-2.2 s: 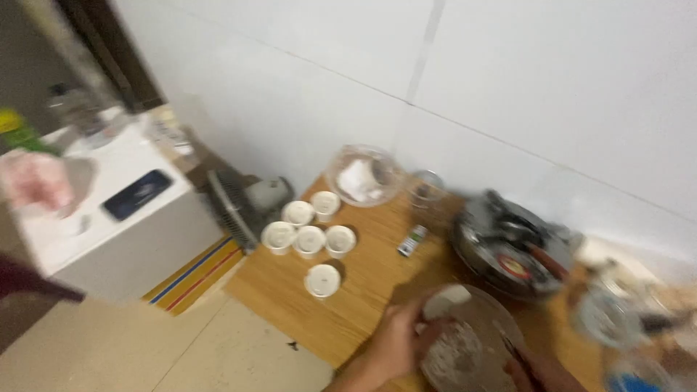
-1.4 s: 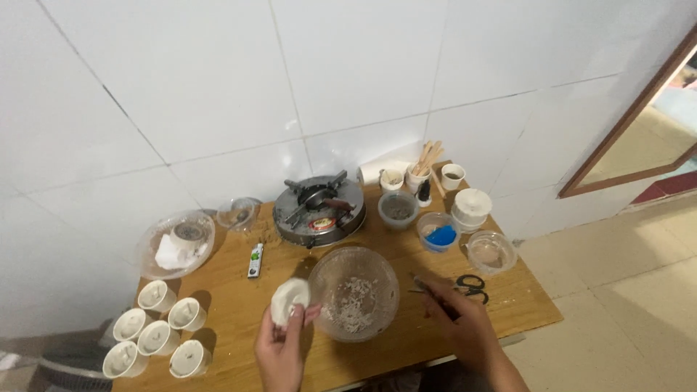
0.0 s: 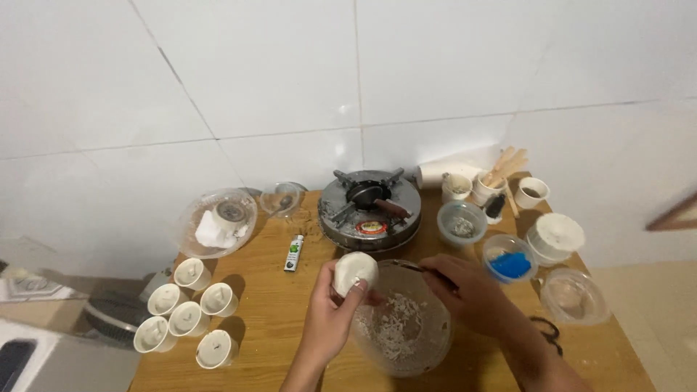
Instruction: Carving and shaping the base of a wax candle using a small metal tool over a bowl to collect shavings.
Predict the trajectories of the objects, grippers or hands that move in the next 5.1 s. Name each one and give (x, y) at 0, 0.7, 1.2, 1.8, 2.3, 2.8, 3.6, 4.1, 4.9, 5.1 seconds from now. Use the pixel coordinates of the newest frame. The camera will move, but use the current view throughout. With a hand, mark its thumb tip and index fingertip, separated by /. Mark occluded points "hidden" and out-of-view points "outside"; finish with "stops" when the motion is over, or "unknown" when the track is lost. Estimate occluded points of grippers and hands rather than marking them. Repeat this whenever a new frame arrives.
white wax candle disc: (355, 273) (394, 291) (404, 294) (405, 294) (408, 296) (406, 302) (408, 303) (406, 299) (401, 299) (392, 301)
small metal craft knife: (426, 272) (430, 274) (447, 277) (450, 277) (457, 273) (451, 282) (449, 283) (447, 283) (443, 285) (441, 288)
left hand: (362, 283)/(354, 267) (402, 314)/(396, 270) (401, 314)/(391, 302) (394, 336)/(392, 287) (401, 322)/(399, 293) (405, 337)/(399, 289) (404, 334)/(402, 288) (405, 331)/(402, 292) (403, 324)/(401, 299) (397, 320)/(397, 296)
right hand: (425, 277)/(419, 271) (406, 294)/(401, 273) (422, 293)/(418, 277) (420, 295)/(417, 280) (429, 295)/(422, 277) (424, 293)/(414, 275) (425, 292)/(412, 272) (423, 292)/(411, 274) (422, 296)/(411, 281) (420, 296)/(412, 284)

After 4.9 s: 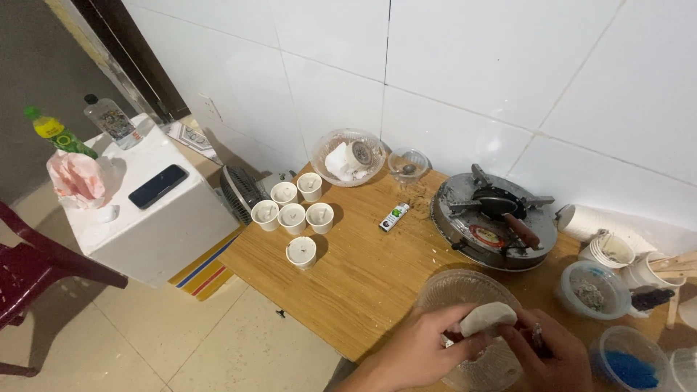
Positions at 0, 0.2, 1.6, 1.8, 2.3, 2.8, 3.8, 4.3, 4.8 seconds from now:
white wax candle disc: (487, 318) (484, 314) (471, 310) stops
small metal craft knife: (536, 336) (533, 337) (494, 338) (490, 337) (492, 340) (492, 338) (489, 331) (485, 328) (485, 326)
left hand: (488, 340)/(495, 317) (480, 333)/(490, 312) (470, 330)/(473, 286) (463, 325)/(467, 283) (463, 322)/(463, 283) stops
right hand: (505, 331)/(501, 310) (504, 330)/(501, 313) (489, 335)/(494, 287) (484, 338)/(490, 289) (485, 337)/(484, 289) (485, 339)/(489, 297) (490, 334)/(489, 295) (493, 330)/(490, 293) (492, 328)/(488, 295)

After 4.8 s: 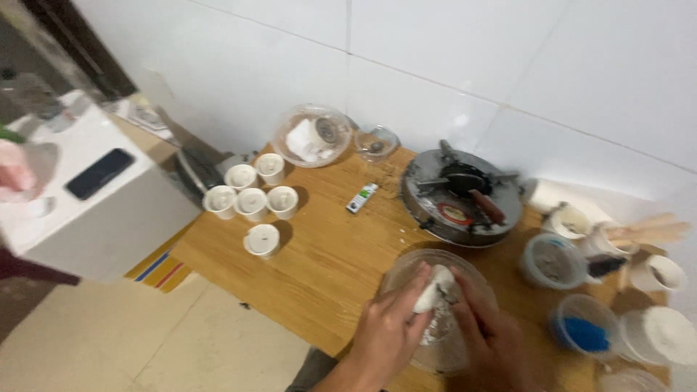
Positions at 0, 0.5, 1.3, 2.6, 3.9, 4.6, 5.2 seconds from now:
small metal craft knife: (452, 305) (454, 305) (454, 305) (458, 297) (458, 315) stops
left hand: (429, 308)/(428, 270) (430, 310)/(427, 268) (431, 311)/(429, 269) (438, 302)/(437, 274) (433, 309)/(433, 277) (444, 315)/(435, 272) (439, 316)/(434, 272)
right hand: (459, 306)/(455, 273) (456, 307)/(454, 272) (457, 308)/(452, 275) (463, 304)/(460, 270) (458, 316)/(455, 271) (450, 317)/(457, 271) (450, 315)/(449, 275)

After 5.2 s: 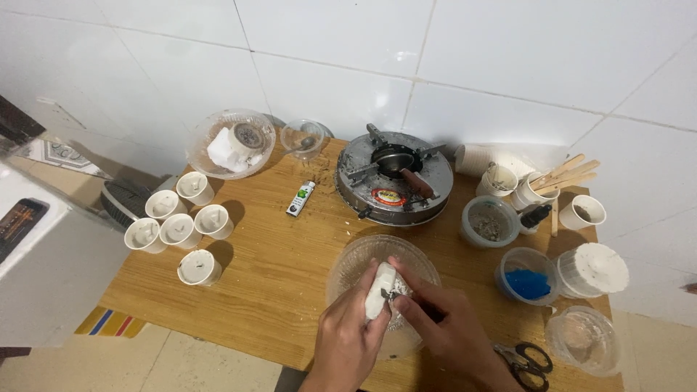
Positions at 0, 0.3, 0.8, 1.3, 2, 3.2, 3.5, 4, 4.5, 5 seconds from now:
left hand: (386, 305)/(372, 263) (388, 305)/(373, 266) (382, 305)/(372, 266) (384, 306)/(373, 266) (384, 304)/(374, 264) (387, 309)/(379, 271) (387, 308)/(380, 274) (384, 305)/(382, 279) (389, 303)/(382, 296) (392, 300)/(383, 271)
right hand: (397, 301)/(391, 261) (403, 300)/(398, 260) (407, 298)/(401, 259) (410, 296)/(403, 260) (391, 306)/(395, 251) (395, 302)/(390, 260) (395, 300)/(391, 259) (395, 296)/(389, 262) (396, 294)/(390, 260) (398, 291)/(394, 258)

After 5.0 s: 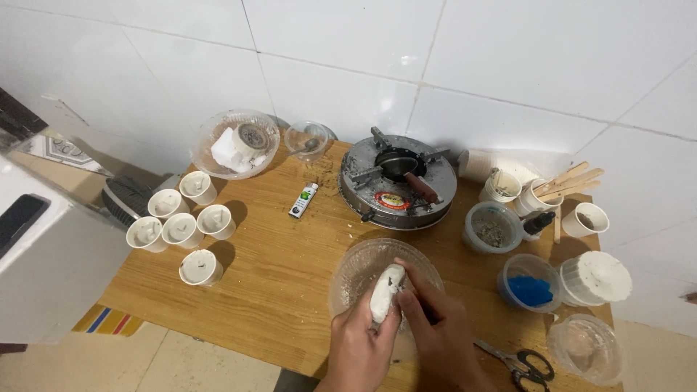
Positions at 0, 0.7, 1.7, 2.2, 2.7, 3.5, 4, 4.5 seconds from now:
white wax candle disc: (387, 292) (383, 296) (378, 298) (376, 296) (348, 286) (328, 293) (348, 298) (358, 287)
small metal craft knife: (416, 299) (416, 300) (415, 303) (418, 298) (408, 262) (409, 282) (424, 277) (547, 354)
left hand: (395, 305)/(386, 275) (393, 311)/(388, 292) (386, 311)/(388, 296) (386, 307)/(385, 283) (356, 294)/(358, 276) (339, 303)/(339, 275) (359, 307)/(362, 280) (368, 302)/(367, 269)
right hand: (402, 295)/(398, 262) (403, 297)/(396, 270) (401, 300)/(393, 271) (404, 295)/(395, 269) (408, 273)/(396, 255) (407, 293)/(406, 284) (458, 303)/(433, 275) (532, 356)/(525, 341)

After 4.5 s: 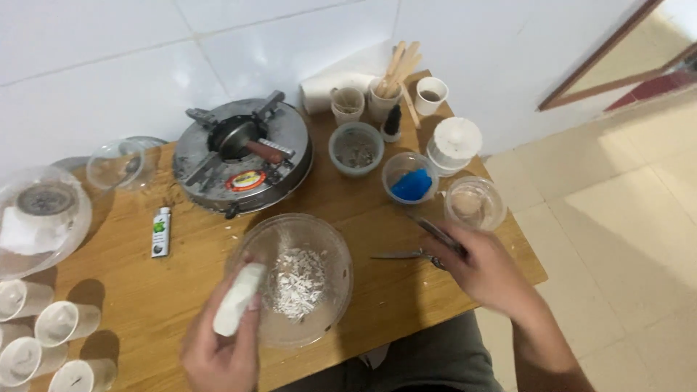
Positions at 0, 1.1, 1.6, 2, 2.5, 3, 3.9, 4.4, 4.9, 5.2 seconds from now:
white wax candle disc: (240, 298) (249, 243) (237, 242) (236, 240) (234, 238) (233, 237) (228, 235) (269, 238) stops
small metal craft knife: (439, 235) (448, 309) (435, 309) (397, 325) (403, 330) (391, 332) (362, 300) (375, 269) (392, 268) (384, 250)
left hand: (260, 304)/(238, 274) (253, 245)/(252, 215) (241, 236)/(238, 213) (248, 242)/(237, 213) (241, 233)/(234, 207) (238, 229)/(233, 207) (232, 239)/(226, 210) (271, 252)/(265, 218) stops
right hand: (428, 246)/(420, 235) (455, 331)/(447, 300) (443, 331)/(435, 303) (407, 349)/(399, 317) (420, 353)/(408, 324) (407, 351)/(393, 324) (378, 320)/(354, 288) (398, 273)/(365, 263) (416, 270)/(385, 265) (406, 260)/(377, 240)

